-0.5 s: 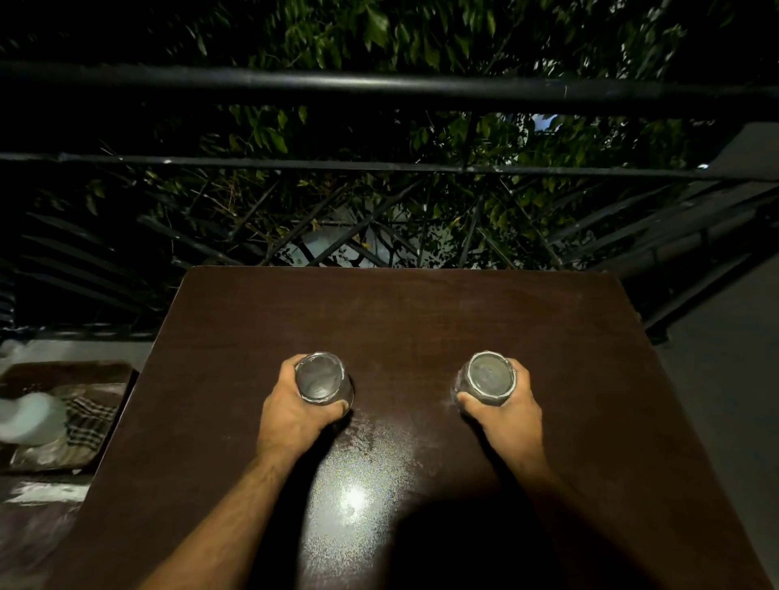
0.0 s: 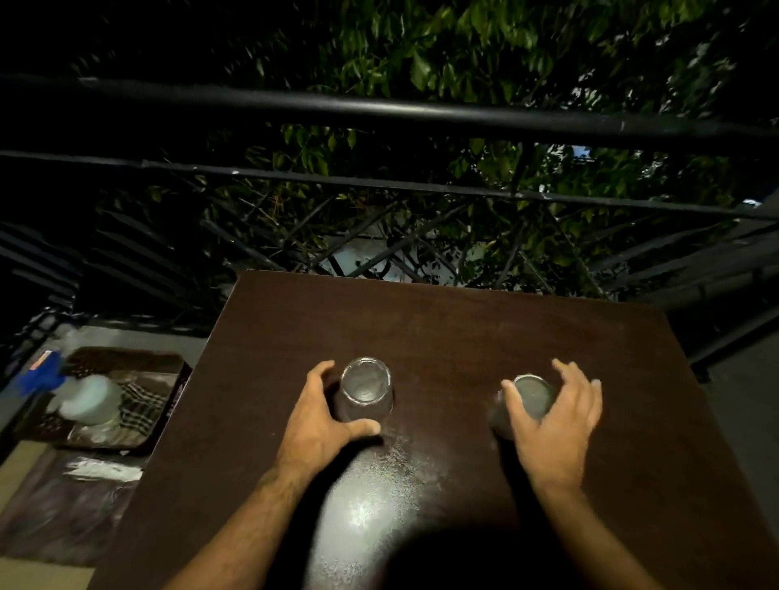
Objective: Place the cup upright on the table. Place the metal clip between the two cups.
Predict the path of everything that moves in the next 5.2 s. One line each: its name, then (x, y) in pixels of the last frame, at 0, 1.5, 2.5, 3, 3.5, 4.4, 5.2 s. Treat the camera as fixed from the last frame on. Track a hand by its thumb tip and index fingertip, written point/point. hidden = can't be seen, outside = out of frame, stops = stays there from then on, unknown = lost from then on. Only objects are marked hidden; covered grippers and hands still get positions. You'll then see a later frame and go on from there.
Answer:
metal clip holding white napkins: (103, 471) (56, 468) outside (190, 343) (409, 342) (451, 387) (451, 404)
left hand: (382, 435)/(335, 362) outside outside (187, 375)/(184, 324) (366, 405)/(333, 333) (394, 410)/(361, 352) (408, 414)/(373, 356)
right hand: (502, 384)/(548, 363) (58, 493)/(74, 456) outside/(13, 421) (189, 351)/(216, 337) (401, 353)/(422, 353) (438, 395)/(462, 394) (503, 420)/(536, 369)

